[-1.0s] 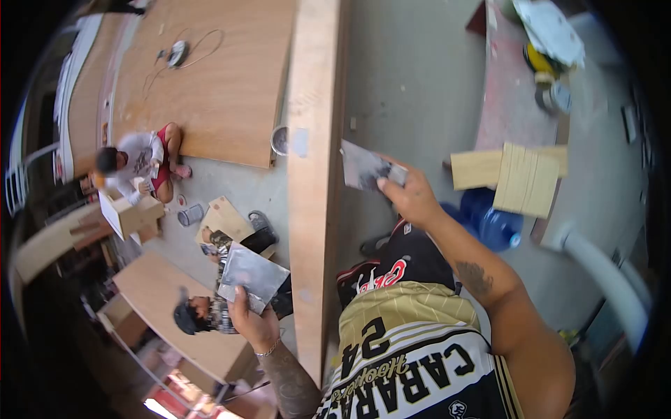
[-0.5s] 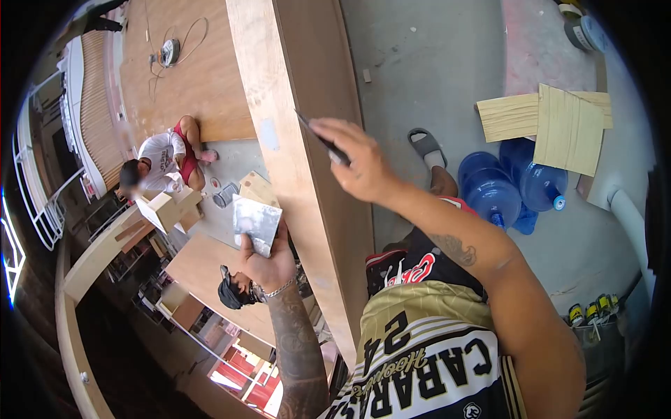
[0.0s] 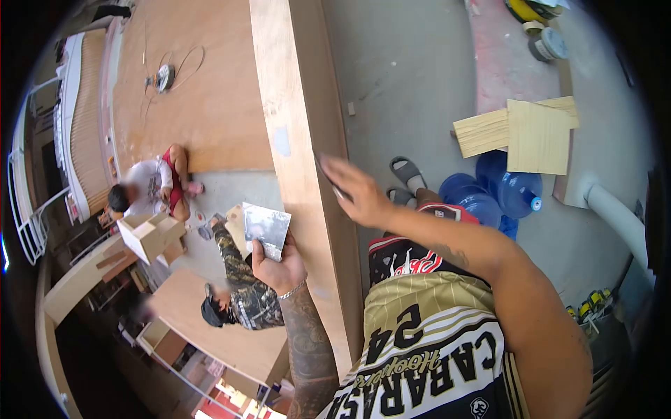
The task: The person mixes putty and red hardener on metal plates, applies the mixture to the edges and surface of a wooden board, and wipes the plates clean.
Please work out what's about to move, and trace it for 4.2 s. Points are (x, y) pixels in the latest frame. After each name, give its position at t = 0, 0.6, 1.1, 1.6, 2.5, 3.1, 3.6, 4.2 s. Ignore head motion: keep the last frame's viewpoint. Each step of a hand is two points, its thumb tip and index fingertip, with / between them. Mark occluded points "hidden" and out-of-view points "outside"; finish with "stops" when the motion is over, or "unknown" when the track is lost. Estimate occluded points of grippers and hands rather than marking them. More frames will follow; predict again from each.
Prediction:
shiny square metal plate: (265, 229) (254, 210) outside hidden hidden hidden hidden hidden
metal plate with dark putty smears: (333, 178) (401, 73) hidden hidden hidden hidden hidden hidden
left hand: (252, 243)/(254, 223) (242, 223)/(244, 205) outside unknown
right hand: (348, 190)/(328, 164) (415, 82)/(405, 69) unknown

